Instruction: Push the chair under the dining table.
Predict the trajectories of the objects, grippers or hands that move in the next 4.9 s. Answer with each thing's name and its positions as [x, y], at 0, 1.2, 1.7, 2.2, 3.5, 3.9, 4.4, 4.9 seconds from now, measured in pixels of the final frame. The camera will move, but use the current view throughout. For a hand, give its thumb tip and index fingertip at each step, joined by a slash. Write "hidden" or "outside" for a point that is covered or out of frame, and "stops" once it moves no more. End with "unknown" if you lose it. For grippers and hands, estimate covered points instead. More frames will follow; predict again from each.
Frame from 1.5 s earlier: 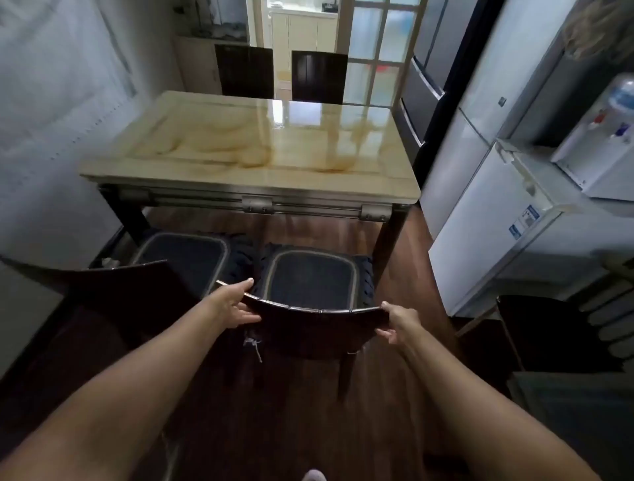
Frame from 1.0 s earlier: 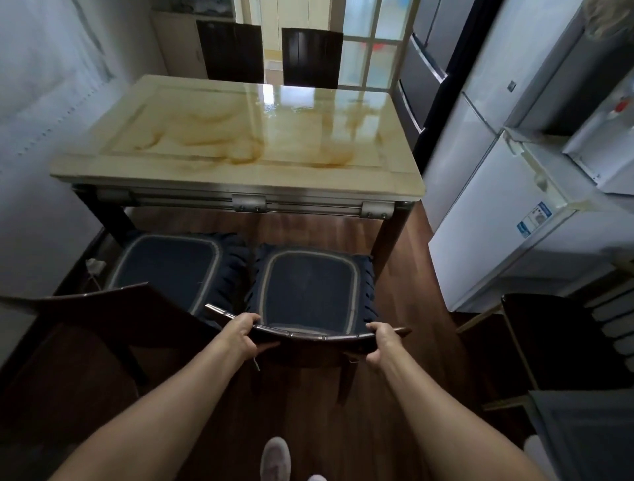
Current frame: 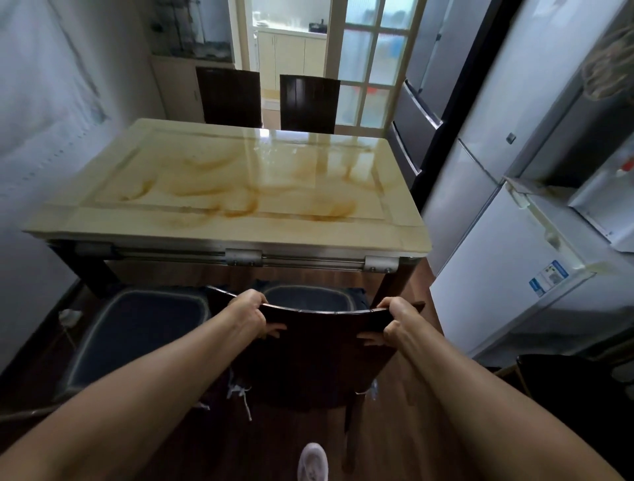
dark wooden chair with blue cushion: [312, 347] [333, 274] [333, 268] stops
dark wooden chair with blue cushion: [114, 367] [114, 367] [114, 367] [114, 367] [114, 367] [114, 367] [114, 367] [154, 374]
left hand: [267, 311]/[263, 320] [309, 240]/[305, 238] [308, 232]/[306, 229] [309, 228]/[308, 227] [109, 283]/[156, 292] outside outside outside
right hand: [374, 314]/[378, 313] [377, 242]/[381, 240] [374, 236]/[378, 235] [373, 234]/[375, 233] [271, 290]/[268, 300] [133, 380]/[149, 381] outside [3, 407]/[28, 409]

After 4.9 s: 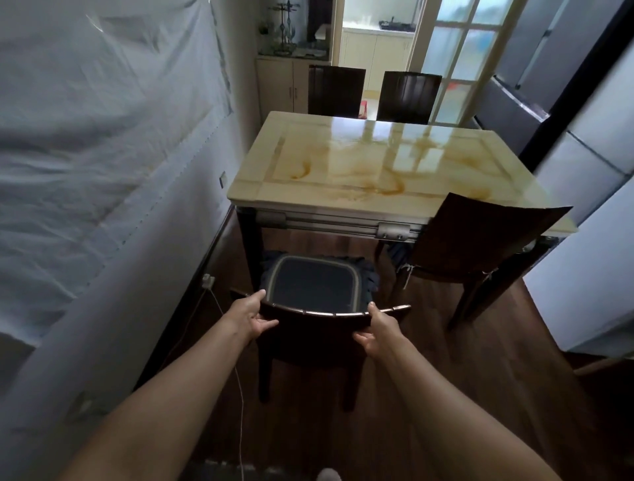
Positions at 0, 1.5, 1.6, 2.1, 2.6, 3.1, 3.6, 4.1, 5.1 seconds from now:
dark wooden chair with blue cushion: [317, 325] [325, 273] [327, 266] [335, 242] [337, 227] [337, 217] [339, 205] [326, 189] hidden
left hand: [268, 290]/[262, 300] [285, 213]/[283, 213] [286, 206]/[285, 207] [304, 189]/[302, 185] [310, 184]/[308, 181] [308, 185]/[306, 182] [309, 172]/[309, 185] [266, 130]/[279, 141] [171, 102]/[182, 114]
right hand: [366, 303]/[361, 310] [369, 221]/[374, 220] [367, 215]/[373, 214] [371, 198]/[374, 198] [373, 193]/[378, 191] [370, 193]/[374, 192] [366, 181]/[368, 195] [333, 133]/[327, 144] [233, 106]/[236, 115]

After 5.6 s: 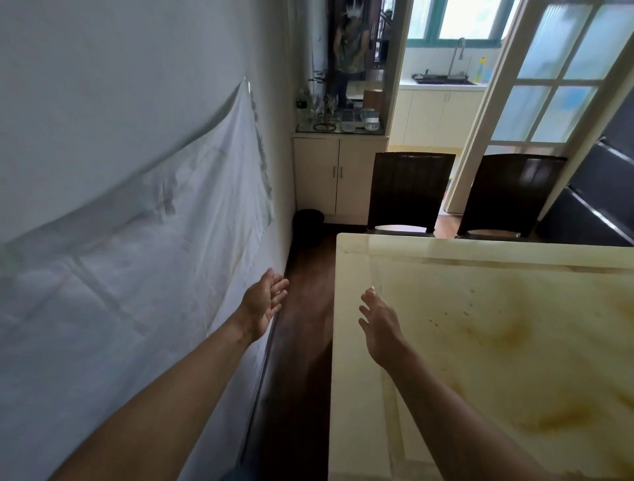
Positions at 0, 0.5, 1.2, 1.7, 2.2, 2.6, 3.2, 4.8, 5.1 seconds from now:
dark wooden chair with blue cushion: [409, 193] [409, 193] [409, 193] [409, 193] [409, 193] [409, 193] [409, 193] [402, 210] [406, 216]
left hand: [272, 270]/[284, 275] [336, 225]/[344, 236] [338, 189]/[345, 200] [346, 165]/[352, 176] [356, 150]/[362, 161] [380, 148]/[384, 159] [411, 135]/[415, 146] [417, 155]/[424, 159] [418, 158]/[427, 159]
right hand: [370, 290]/[366, 291] [401, 252]/[396, 254] [381, 202]/[379, 209] [381, 177]/[381, 184] [386, 155]/[384, 164] [402, 158]/[400, 165] [418, 152]/[419, 161] [376, 180]/[380, 181] [377, 184]/[381, 186]

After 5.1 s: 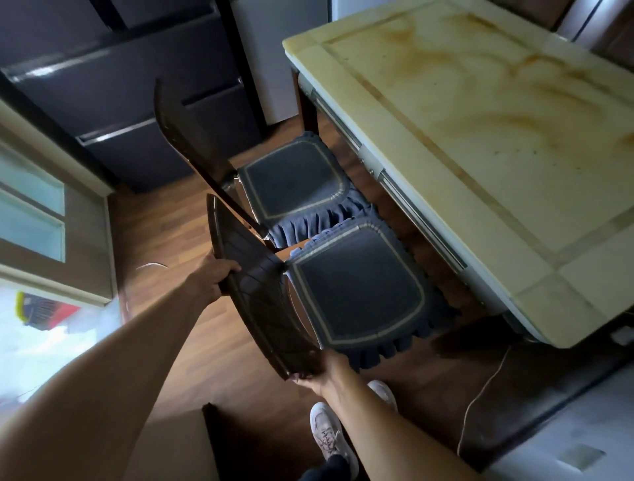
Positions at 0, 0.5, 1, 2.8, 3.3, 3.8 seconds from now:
dark wooden chair with blue cushion: [312, 293] [335, 273] [363, 257] [398, 254] stops
left hand: [243, 271]/[239, 250] [291, 246]/[288, 232] [361, 207]/[356, 195] [406, 121]/[407, 124] [269, 88]/[280, 88] [188, 75]/[194, 83]
right hand: [319, 358]/[305, 353] [344, 330]/[340, 323] [413, 283]/[411, 275] [483, 150]/[470, 173] [357, 100]/[351, 120] [254, 113]/[253, 132]

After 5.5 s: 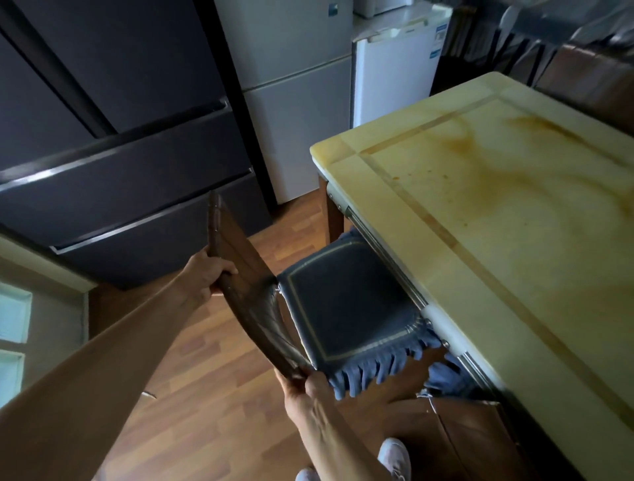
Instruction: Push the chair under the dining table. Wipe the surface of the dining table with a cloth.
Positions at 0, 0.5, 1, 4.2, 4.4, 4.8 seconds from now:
dark wooden chair with blue cushion: [461, 431] [461, 431] [461, 431] [508, 477] outside outside
dark wooden chair with blue cushion: [302, 307] [349, 278] [361, 253] [598, 460] stops
left hand: [239, 269]/[233, 249] [324, 246]/[312, 230] [347, 224]/[336, 208] unknown

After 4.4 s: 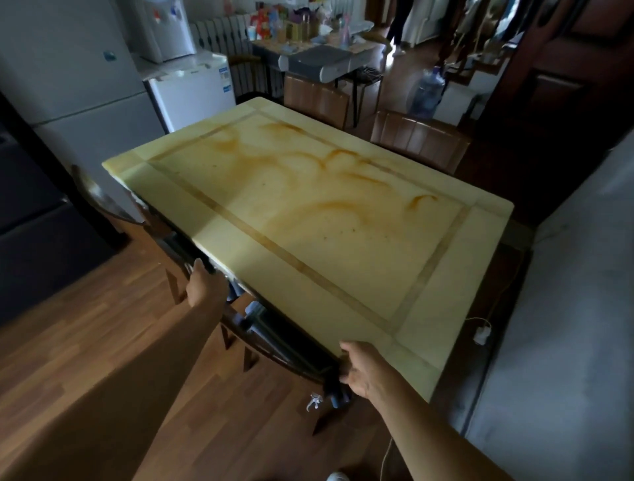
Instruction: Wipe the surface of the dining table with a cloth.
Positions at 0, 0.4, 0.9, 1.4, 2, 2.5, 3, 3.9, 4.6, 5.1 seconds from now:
left hand: [214, 273]/[201, 262] [343, 247]/[343, 249] [387, 221]/[383, 226] [428, 176]/[419, 183] [460, 146]/[450, 154] [512, 105]/[512, 111] [486, 94]/[485, 105] [455, 67]/[452, 73] [434, 32]/[428, 40] [394, 23]/[389, 31]
right hand: [337, 348]/[332, 351] [439, 269]/[439, 283] [470, 230]/[452, 238] [511, 159]/[488, 172] [526, 138]/[506, 149] [550, 102]/[531, 114] [536, 84]/[520, 95] [487, 59]/[476, 69] [458, 26]/[449, 35] [413, 20]/[406, 29]

